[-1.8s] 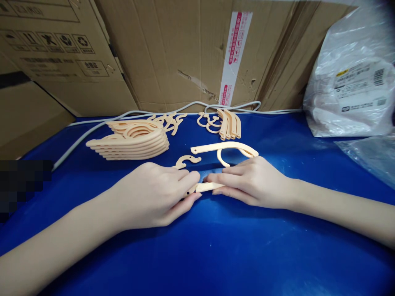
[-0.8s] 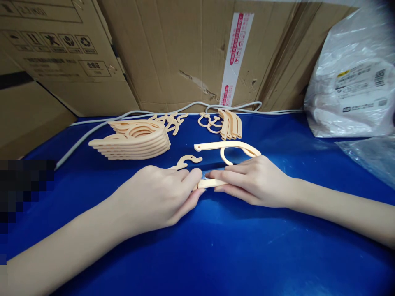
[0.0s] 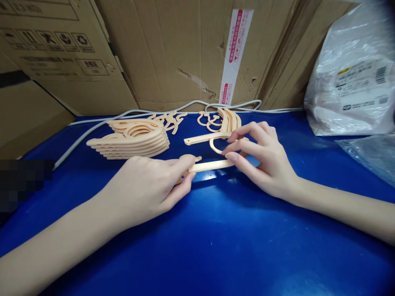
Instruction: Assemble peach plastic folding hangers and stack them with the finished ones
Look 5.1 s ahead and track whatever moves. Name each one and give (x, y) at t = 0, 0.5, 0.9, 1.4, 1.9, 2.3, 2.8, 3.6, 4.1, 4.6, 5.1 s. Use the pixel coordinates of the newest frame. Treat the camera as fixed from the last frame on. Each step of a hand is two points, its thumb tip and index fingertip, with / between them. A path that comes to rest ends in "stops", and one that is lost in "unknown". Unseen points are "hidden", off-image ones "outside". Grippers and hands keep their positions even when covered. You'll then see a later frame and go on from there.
peach folding hanger body: (217, 151) (214, 157) (211, 160) (213, 162) (215, 162) (221, 163) (222, 162) (225, 161) (226, 162) (228, 160) (228, 159)
small peach hanger clip: hidden hidden (145, 174) (160, 161) (185, 155) (204, 170) (204, 170) (201, 173) (205, 175) (210, 179) (212, 182)
left hand: (189, 173)/(184, 176) (184, 173)/(180, 179) (178, 184)/(177, 193) (181, 190)/(189, 195) (185, 185)/(196, 187) (187, 178)/(197, 180) (192, 182)/(196, 182) (202, 193)/(195, 182) (201, 193)/(196, 184) (201, 193)/(199, 190) (200, 192)/(201, 193)
right hand: (229, 153)/(226, 157) (226, 146)/(222, 156) (223, 151)/(218, 156) (223, 153)/(217, 156) (228, 152)/(216, 154) (229, 151)/(216, 150) (229, 151)/(218, 150) stops

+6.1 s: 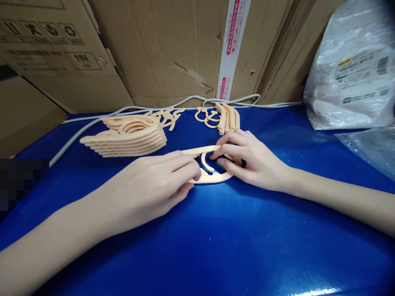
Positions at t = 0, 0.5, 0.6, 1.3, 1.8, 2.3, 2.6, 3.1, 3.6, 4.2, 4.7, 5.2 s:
peach folding hanger body: (209, 164) (208, 168) (208, 167) (208, 174) (208, 178) (209, 178) (210, 193) (209, 187) (184, 176) (182, 171) (180, 167) (185, 160)
small peach hanger clip: (203, 176) (203, 177) (203, 176) hidden hidden hidden hidden (191, 175) (193, 163) (193, 151) hidden hidden
small peach hanger clip: (187, 154) (187, 154) (187, 154) (187, 154) (187, 154) (179, 150) (215, 127) (237, 139) (222, 147) (230, 144) (223, 150) (225, 154)
left hand: (192, 179)/(195, 183) (194, 179)/(193, 184) (195, 179)/(194, 183) (194, 187)/(207, 188) (192, 195)/(204, 196) (194, 197)/(209, 197) (183, 176)/(200, 189) (203, 184)/(171, 189) (181, 163)/(181, 169) (189, 165)/(189, 165) (205, 182)/(200, 179) (204, 170)/(198, 173)
right hand: (221, 160)/(213, 161) (219, 164)/(212, 165) (218, 165)/(213, 166) (217, 171)/(219, 173) (216, 155)/(213, 151) (197, 150)/(200, 151) (227, 122)/(230, 125) (230, 131)/(223, 139) (224, 154)/(208, 140) (230, 145)/(217, 134) (223, 158)/(213, 149) (224, 157)/(219, 165)

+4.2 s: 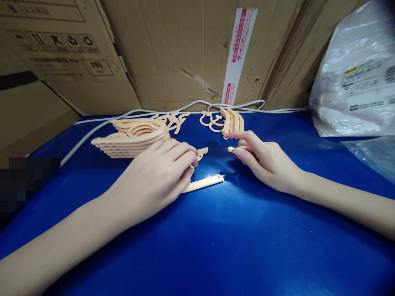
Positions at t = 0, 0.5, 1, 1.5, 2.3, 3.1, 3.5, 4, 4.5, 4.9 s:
peach folding hanger body: (188, 174) (186, 170) (191, 164) (190, 165) (191, 168) (192, 169) stops
small peach hanger clip: (236, 150) (229, 155) (232, 160) (237, 165) (236, 169) (237, 173) (239, 174) stops
left hand: (195, 169)/(195, 169) (210, 186)/(205, 183) (209, 175)/(203, 177) (211, 179)/(210, 178) (210, 181)/(211, 182) (211, 184)/(210, 185) (212, 186)/(210, 187) stops
right hand: (235, 151)/(223, 139) (229, 164)/(218, 153) (229, 163)/(224, 169) (224, 172)/(215, 174) (229, 175)/(217, 164) (229, 176)/(219, 166) (229, 179)/(221, 169) (229, 179)/(222, 170) (228, 180)/(222, 172) (227, 180)/(218, 175)

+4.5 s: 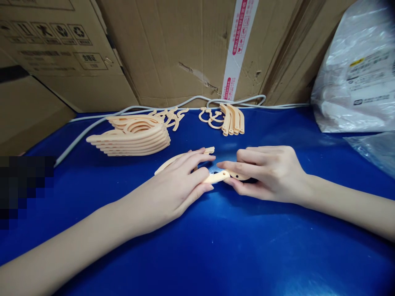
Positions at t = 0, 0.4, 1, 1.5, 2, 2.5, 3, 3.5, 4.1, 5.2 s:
peach folding hanger body: (189, 169) (189, 169) (189, 170) (192, 172) (191, 174) (189, 173) (189, 182) (193, 176) (197, 173) (194, 172)
small peach hanger clip: hidden hidden hidden (198, 156) (198, 155) (192, 150) (192, 149) (196, 151) (202, 154) (204, 157)
small peach hanger clip: (239, 174) (241, 174) (242, 177) (240, 176) (229, 175) (228, 172) (202, 199) (212, 188) (212, 179) (208, 174)
left hand: (211, 186)/(207, 187) (211, 185)/(208, 186) (211, 187)/(213, 185) (195, 175)/(201, 161) (199, 174)/(197, 161) (194, 169)/(193, 153) (196, 166)/(194, 152) (199, 169)/(197, 153) (202, 172)/(201, 155) (189, 162)/(199, 158)
right hand: (228, 178)/(221, 169) (226, 179)/(217, 173) (228, 181)/(219, 177) (233, 185)/(231, 182) (233, 186)/(225, 187) (220, 197)/(227, 174) (222, 226)/(204, 211) (226, 199)/(209, 189) (227, 186)/(212, 183) (230, 178)/(213, 176)

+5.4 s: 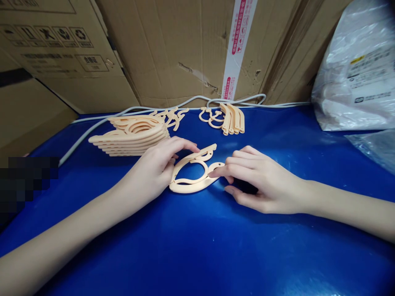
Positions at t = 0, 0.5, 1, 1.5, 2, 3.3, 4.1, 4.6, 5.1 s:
peach folding hanger body: (194, 170) (207, 165) (206, 164) (206, 164) (202, 165) (207, 160) (125, 121) stops
small peach hanger clip: (204, 155) (194, 153) (190, 164) (191, 167) (190, 172) (193, 169) hidden hidden hidden
small peach hanger clip: (208, 172) (213, 152) (201, 152) (197, 154) (195, 154) hidden hidden hidden hidden
left hand: (186, 158)/(198, 154) (193, 170)/(201, 146) (207, 189)/(204, 141) (205, 180)/(200, 144) (205, 187)/(206, 150) (201, 175)/(207, 142) (118, 128)/(121, 96) (122, 131)/(125, 101) (124, 131)/(127, 102)
right hand: (228, 185)/(212, 181) (217, 183)/(212, 153) (220, 185)/(211, 150) (216, 189)/(213, 148) (222, 168)/(218, 146) (236, 142)/(237, 165) (224, 186)/(210, 166) stops

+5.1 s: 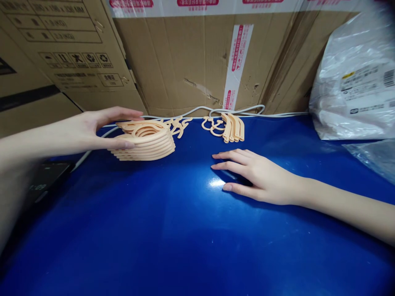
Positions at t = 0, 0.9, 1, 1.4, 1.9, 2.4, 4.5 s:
left hand: (137, 139)/(140, 114) (138, 139)/(142, 116) (139, 140)/(142, 116) (121, 114)/(125, 106) (127, 126)/(126, 120) (125, 125)/(127, 119) (123, 157)/(121, 148)

